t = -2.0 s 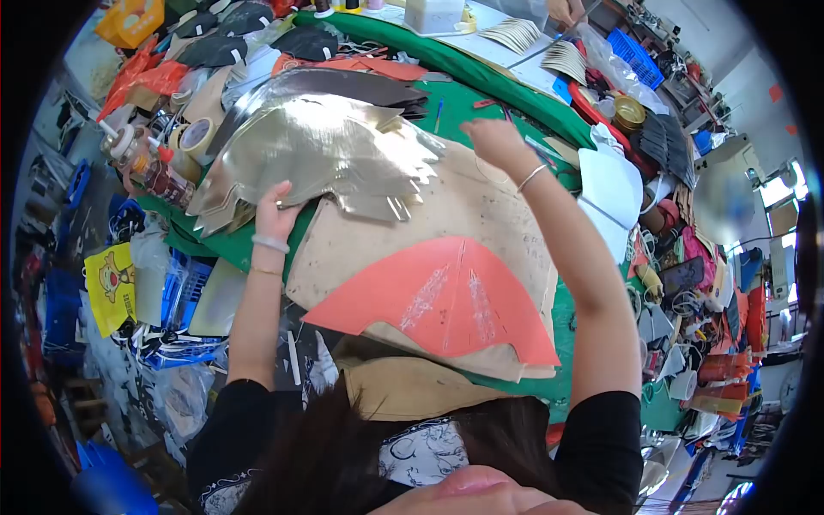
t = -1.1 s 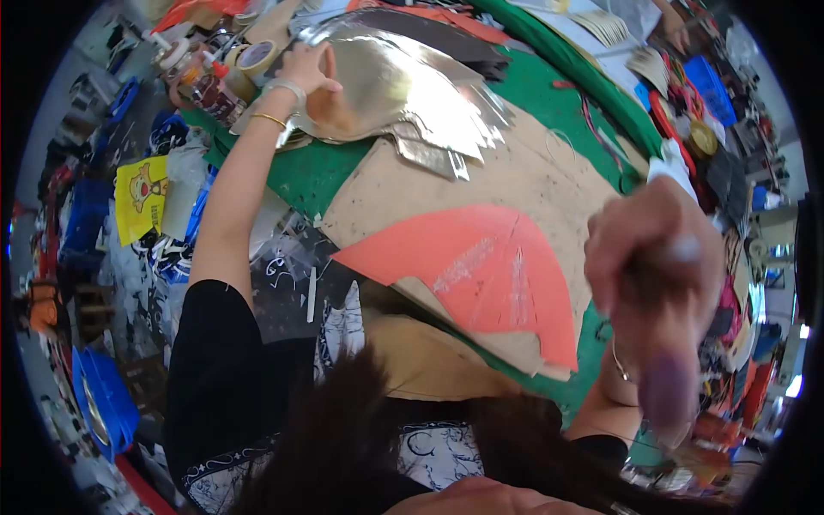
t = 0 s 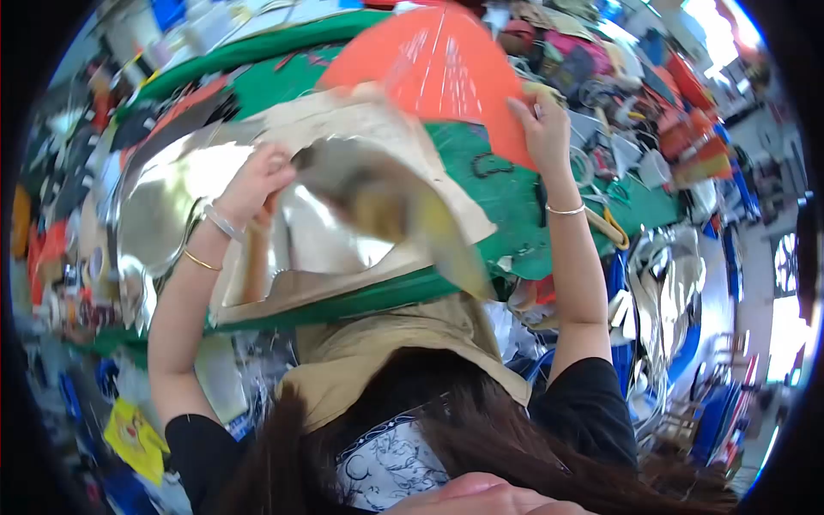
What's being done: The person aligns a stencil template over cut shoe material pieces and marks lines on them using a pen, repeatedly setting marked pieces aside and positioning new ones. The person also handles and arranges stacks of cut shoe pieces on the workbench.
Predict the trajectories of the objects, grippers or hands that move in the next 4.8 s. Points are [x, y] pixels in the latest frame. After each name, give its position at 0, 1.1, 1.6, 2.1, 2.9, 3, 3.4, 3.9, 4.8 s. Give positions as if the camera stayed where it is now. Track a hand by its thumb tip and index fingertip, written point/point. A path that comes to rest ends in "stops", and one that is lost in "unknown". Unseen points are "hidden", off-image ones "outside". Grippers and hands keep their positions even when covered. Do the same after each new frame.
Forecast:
red stencil template: [435, 71] [345, 204] [340, 220] [338, 214] [345, 213] stops
blue and white marking pen: [538, 111] hidden [360, 171] [354, 161] [387, 159] [391, 171] [392, 184] [386, 187] [338, 205]
shiny gold shoe piece: [373, 203] [348, 214] [334, 214] hidden hidden hidden hidden hidden hidden
left hand: [294, 172]/[287, 156] [290, 260]/[280, 204] [281, 280]/[284, 249] [279, 268]/[281, 237] [277, 266]/[283, 242] stops
right hand: [502, 110]/[513, 105] [545, 37]/[543, 43] [378, 208]/[364, 186] [374, 197]/[360, 175] [379, 165]/[375, 157] [378, 176]/[381, 175] [371, 200]/[378, 194] [368, 199]/[378, 196] [321, 219]/[328, 213]

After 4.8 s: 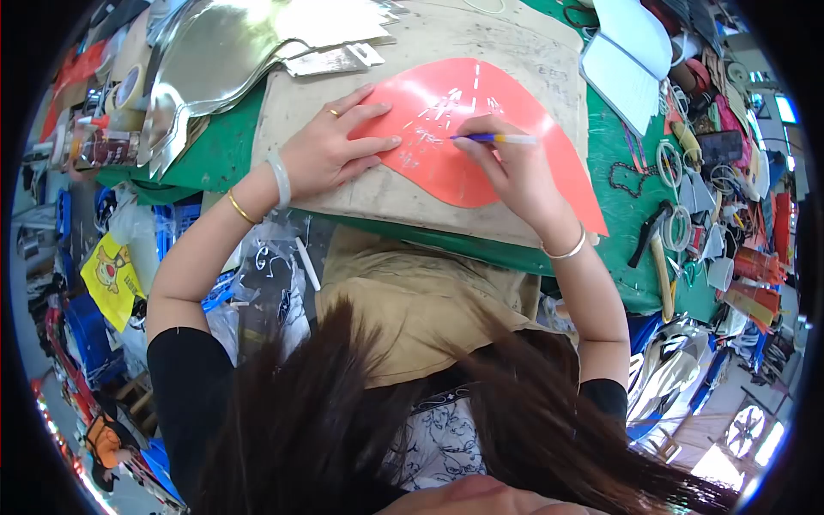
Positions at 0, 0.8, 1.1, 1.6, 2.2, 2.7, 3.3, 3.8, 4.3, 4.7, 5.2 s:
red stencil template: [469, 131] [466, 131] [467, 131] [468, 131] [469, 126] [681, 120] [795, 204] [455, 165] [469, 138] stops
blue and white marking pen: [494, 138] [457, 122] [454, 122] [442, 110] [584, 139] [753, 258] [670, 204] [573, 164] [541, 147] stops
shiny gold shoe piece: hidden hidden hidden hidden [475, 141] [642, 136] [657, 172] stops
shiny gold shoe piece: [225, 51] [225, 51] [225, 51] [225, 51] [225, 51] [232, 38] [460, 107] [446, 119] [465, 130] hidden hidden
right hand: [462, 140]/[471, 137] [431, 136]/[438, 128] [430, 134]/[438, 126] [417, 127]/[425, 122] [560, 145]/[580, 139] [731, 228]/[734, 220] [791, 276]/[794, 258] [565, 157]/[564, 147] [517, 174]/[530, 139] stops

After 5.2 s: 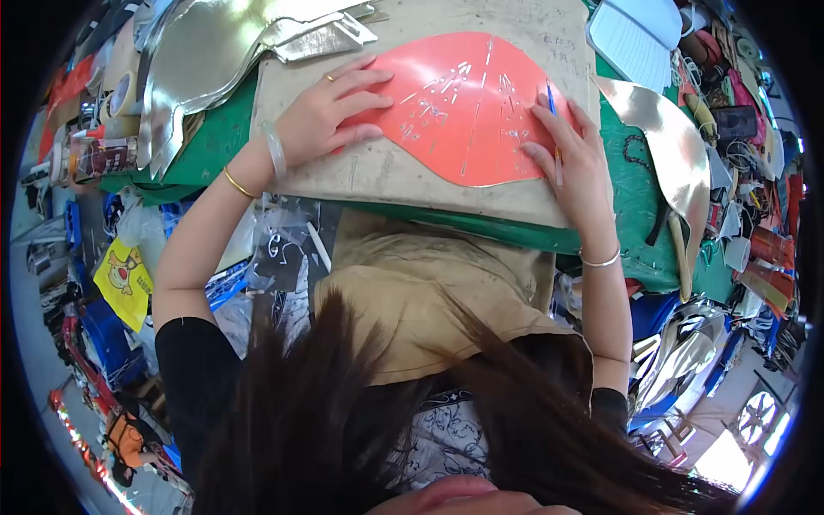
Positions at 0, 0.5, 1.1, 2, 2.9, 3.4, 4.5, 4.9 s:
red stencil template: [474, 111] [478, 111] [477, 111] [476, 110] [475, 107] [475, 109] [486, 152] [457, 228]
blue and white marking pen: [554, 122] [597, 146] [570, 133] [483, 109] [453, 89] [499, 88] [571, 98] [769, 217]
shiny gold shoe piece: hidden hidden hidden hidden hidden hidden [481, 81] [698, 134]
right hand: [527, 147]/[538, 110] [564, 132]/[567, 109] [535, 131]/[544, 129] [454, 114]/[464, 110] [422, 102]/[431, 96] [470, 80]/[473, 75] [562, 95]/[571, 90] [759, 198]/[758, 189]

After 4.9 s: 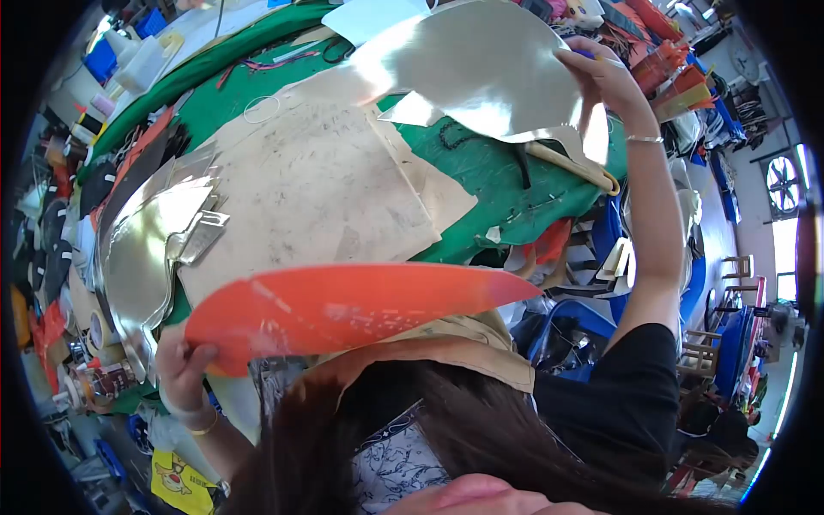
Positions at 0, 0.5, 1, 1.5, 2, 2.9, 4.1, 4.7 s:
red stencil template: [341, 306] [396, 176] outside [256, 131] [309, 229] stops
blue and white marking pen: [586, 53] [550, 138] [474, 145] [413, 155] [367, 165] [361, 165] [363, 188] [316, 219]
shiny gold shoe piece: [483, 71] [468, 87] [448, 109] stops
shiny gold shoe piece: [142, 257] [142, 257] [141, 262] [274, 252] [294, 220] stops
left hand: [209, 346]/[198, 328] [200, 254]/[193, 232] [171, 231]/[167, 224] [386, 241]/[375, 228] [270, 307]/[263, 280] [267, 299]/[264, 279] stops
right hand: [561, 52]/[557, 47] [495, 173]/[482, 144] [573, 93]/[567, 77] [336, 82]/[336, 72] [353, 176]/[343, 161] [349, 173]/[336, 161] [340, 211]/[347, 204] [295, 242]/[301, 235]

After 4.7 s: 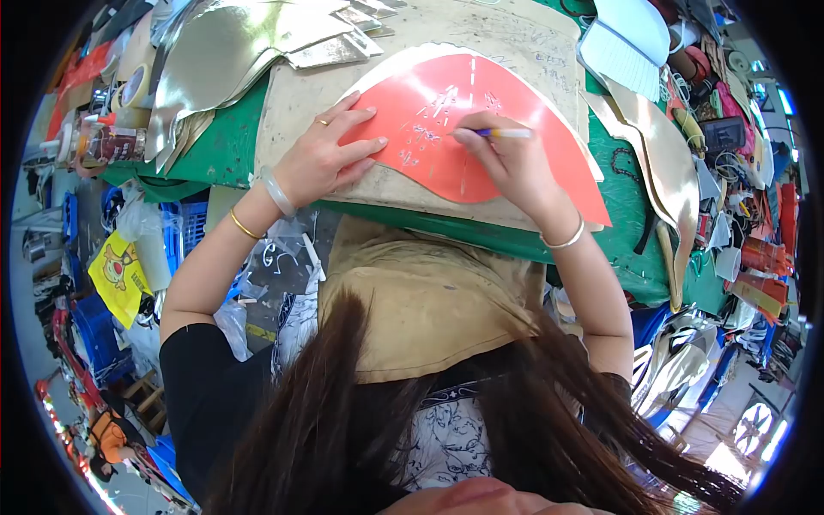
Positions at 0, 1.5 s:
red stencil template: [466, 129] [495, 125]
blue and white marking pen: [500, 133] [595, 134]
shiny gold shoe piece: [461, 117] [695, 181]
left hand: [364, 160]/[381, 142] [370, 148]/[366, 82]
right hand: [460, 134]/[467, 131] [574, 145]/[585, 127]

